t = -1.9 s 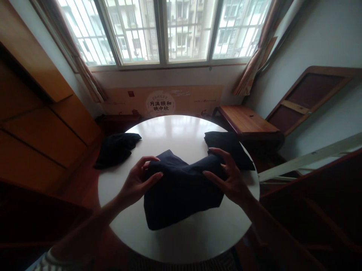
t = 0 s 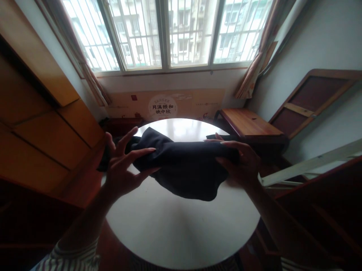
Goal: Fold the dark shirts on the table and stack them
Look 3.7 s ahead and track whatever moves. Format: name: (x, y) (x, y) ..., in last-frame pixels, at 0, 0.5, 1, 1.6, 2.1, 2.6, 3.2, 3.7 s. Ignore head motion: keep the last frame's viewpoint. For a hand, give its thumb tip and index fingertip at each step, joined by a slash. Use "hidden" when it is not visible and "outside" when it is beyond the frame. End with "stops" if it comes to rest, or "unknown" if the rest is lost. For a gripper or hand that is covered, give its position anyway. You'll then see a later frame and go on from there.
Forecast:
navy blue shirt: (187, 164) (182, 174) (183, 171) (179, 150) (178, 156) (177, 160) stops
left hand: (156, 164)/(152, 153) (159, 149)/(161, 148) (157, 169)/(170, 166) (171, 138)/(171, 136) (162, 144)/(161, 141) (155, 156)/(166, 155) (169, 153)/(169, 146) (167, 151)/(158, 145)
right hand: (216, 157)/(222, 145) (193, 143)/(195, 139) (190, 148)/(190, 146) (191, 145)/(186, 139) (196, 148)/(181, 144) (186, 166)/(181, 162) (186, 154)/(194, 148) (188, 151)/(189, 150)

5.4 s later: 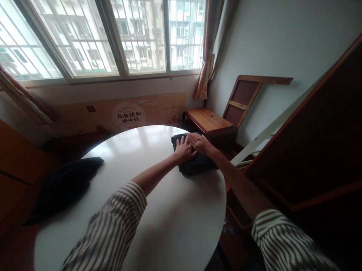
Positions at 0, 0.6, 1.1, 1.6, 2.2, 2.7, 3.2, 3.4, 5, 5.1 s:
black polo shirt with white sleeve stripes: (63, 187) (63, 187) (63, 187) (53, 191) (134, 184) (138, 190) (134, 184) (130, 186) (122, 164) (122, 165)
left hand: (198, 150)/(192, 139) (189, 146)/(187, 139) (160, 148)/(160, 141) (92, 168)/(88, 171) (119, 159)/(128, 162) (129, 170)/(129, 159) (108, 161)/(108, 163) (110, 175)/(104, 178) (122, 179)/(117, 170) (123, 183)/(122, 176)

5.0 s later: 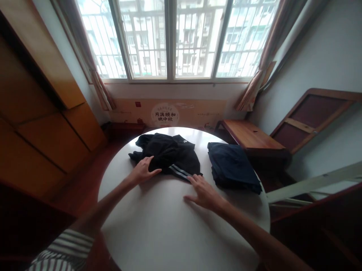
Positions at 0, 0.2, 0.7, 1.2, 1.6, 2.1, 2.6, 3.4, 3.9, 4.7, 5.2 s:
black polo shirt with white sleeve stripes: (168, 155) (168, 156) (163, 166) (164, 151) (163, 155) (166, 180) (167, 182) (164, 193) (166, 190) (167, 177) (172, 185)
right hand: (185, 195)/(186, 181) (195, 184)/(189, 185) (189, 168)/(184, 168) (184, 170)/(182, 171) (175, 175)/(166, 165) (182, 219)/(177, 217) (173, 230)/(176, 234) (213, 227)/(211, 233) (166, 158)/(167, 151) (160, 197)/(161, 183) (171, 246)/(161, 226)

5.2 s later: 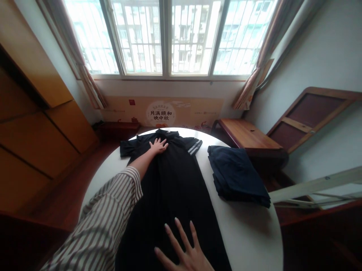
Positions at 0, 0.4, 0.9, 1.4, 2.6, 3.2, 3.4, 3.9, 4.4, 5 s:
black polo shirt with white sleeve stripes: (169, 196) (163, 196) (162, 195) (164, 193) (165, 201) (166, 212) (168, 211) (176, 194) stops
left hand: (168, 143)/(166, 139) (143, 142)/(141, 137) (121, 149)/(121, 145) (124, 149)/(119, 147) outside/(124, 247) outside (112, 235)/(117, 230) (177, 147)/(179, 142) (182, 149)/(182, 144) unknown
right hand: outside/(157, 251) outside/(156, 253) outside/(113, 255) outside unknown

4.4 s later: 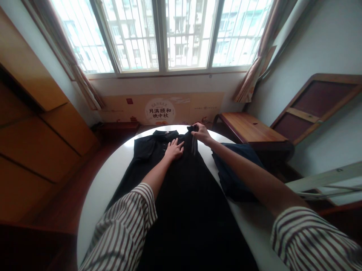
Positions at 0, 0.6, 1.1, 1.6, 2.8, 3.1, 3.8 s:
black polo shirt with white sleeve stripes: (180, 196) (179, 196) (176, 194) (176, 195) (175, 194) (173, 196) (169, 199)
right hand: (193, 133)/(192, 128) (189, 138)/(185, 132) (185, 134)/(186, 132) (183, 158)/(179, 145) (190, 140)/(196, 130) (177, 154)/(177, 147) (173, 150)/(177, 142)

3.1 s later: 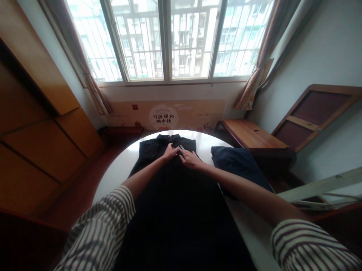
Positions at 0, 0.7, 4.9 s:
black polo shirt with white sleeve stripes: (174, 197) (171, 200) (173, 209)
left hand: (178, 148)/(177, 144) (158, 155)/(156, 148) outside

